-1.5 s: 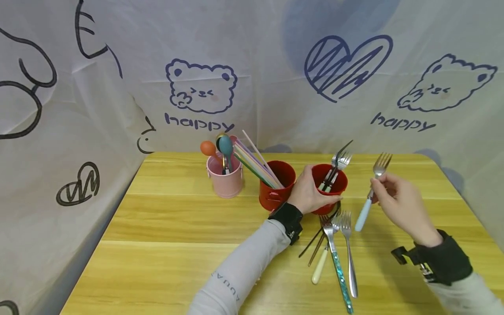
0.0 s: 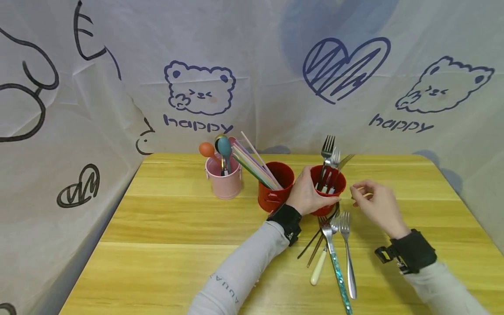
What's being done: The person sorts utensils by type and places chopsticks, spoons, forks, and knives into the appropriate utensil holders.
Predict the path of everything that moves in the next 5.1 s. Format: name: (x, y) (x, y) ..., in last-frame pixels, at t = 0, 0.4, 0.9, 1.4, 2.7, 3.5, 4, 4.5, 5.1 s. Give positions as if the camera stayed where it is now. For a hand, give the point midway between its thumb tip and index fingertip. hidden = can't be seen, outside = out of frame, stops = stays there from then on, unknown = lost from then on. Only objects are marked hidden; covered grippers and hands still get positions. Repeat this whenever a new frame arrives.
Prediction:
fork with teal patterned handle: (336, 264) (336, 264) (336, 264) (336, 265) (339, 265) (357, 249) (367, 211) (381, 165) (364, 162)
right hand: (344, 187) (344, 212) (335, 234) (327, 249) (329, 253) (342, 237) (353, 203) (366, 166) (355, 159)

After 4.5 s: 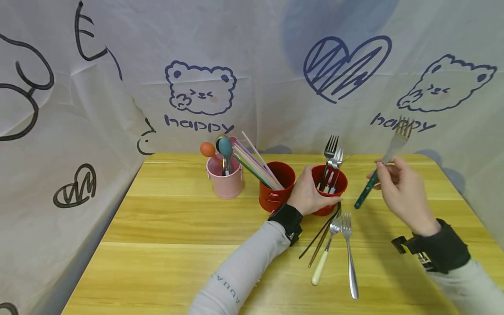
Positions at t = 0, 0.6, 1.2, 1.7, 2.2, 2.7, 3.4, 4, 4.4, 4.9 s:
fork with teal patterned handle: (383, 164) (366, 161) (338, 173) stops
all-silver fork: (350, 255) (350, 255) (350, 255) (350, 255) (350, 255) (350, 254) (356, 257) (364, 253) (371, 212) (382, 164)
right hand: (368, 165) (356, 158) (349, 182) (347, 208) (342, 233) (342, 248) (344, 247) (351, 241) (360, 204) (369, 163)

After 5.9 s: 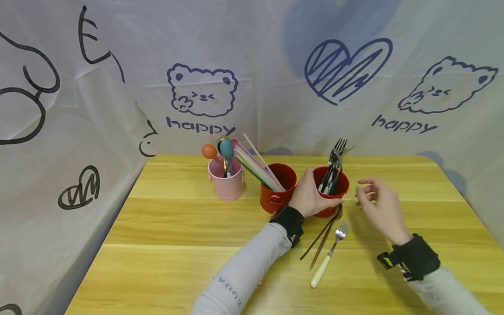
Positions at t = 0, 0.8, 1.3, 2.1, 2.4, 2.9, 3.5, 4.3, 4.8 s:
fork with cream handle: (330, 255) (330, 254) (330, 255) (340, 260) (344, 261) (347, 263) (351, 255) (361, 233) (375, 203)
right hand: (349, 185) (327, 236) (321, 241) (329, 245) (333, 246) (335, 247) (339, 241) (353, 218) (365, 194)

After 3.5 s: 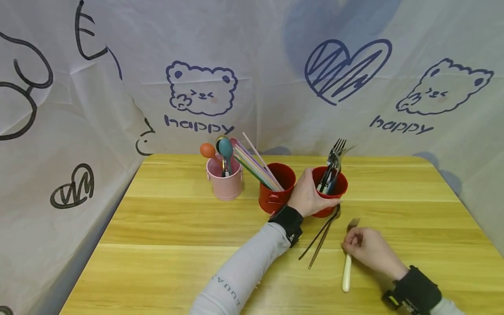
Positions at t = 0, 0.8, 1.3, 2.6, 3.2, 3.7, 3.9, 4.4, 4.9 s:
fork with cream handle: (349, 255) (359, 233) (373, 203) (344, 178) stops
copper fork: (324, 237) (324, 237) (324, 237) (324, 237) (324, 237) (324, 237) (324, 237) (323, 238) (333, 243)
right hand: (337, 241) (351, 217) (363, 193) (353, 165) (351, 194) (338, 221) (333, 227) (319, 235) (323, 238)

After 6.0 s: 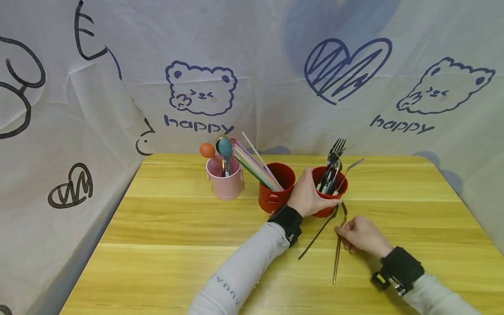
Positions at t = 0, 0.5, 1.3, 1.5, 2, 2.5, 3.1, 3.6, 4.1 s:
copper fork: (339, 242) (343, 241) (361, 224) (365, 218) (381, 187) (384, 170) (347, 180) stops
right hand: (333, 233) (337, 232) (354, 213) (359, 205) (376, 179) (374, 168) (350, 186) (343, 208) (334, 221)

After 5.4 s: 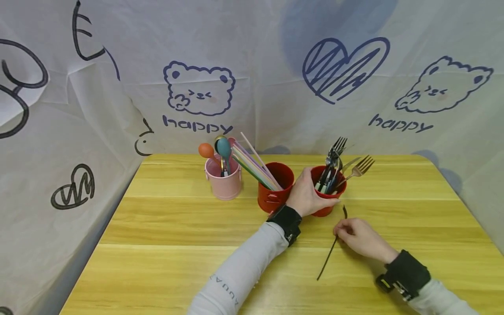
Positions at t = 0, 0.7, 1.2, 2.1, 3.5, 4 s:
black fork: (335, 242) (352, 237) (361, 222) (386, 186) (344, 179) (344, 179)
right hand: (329, 229) (342, 225) (353, 214) (377, 184) (350, 191) (345, 203)

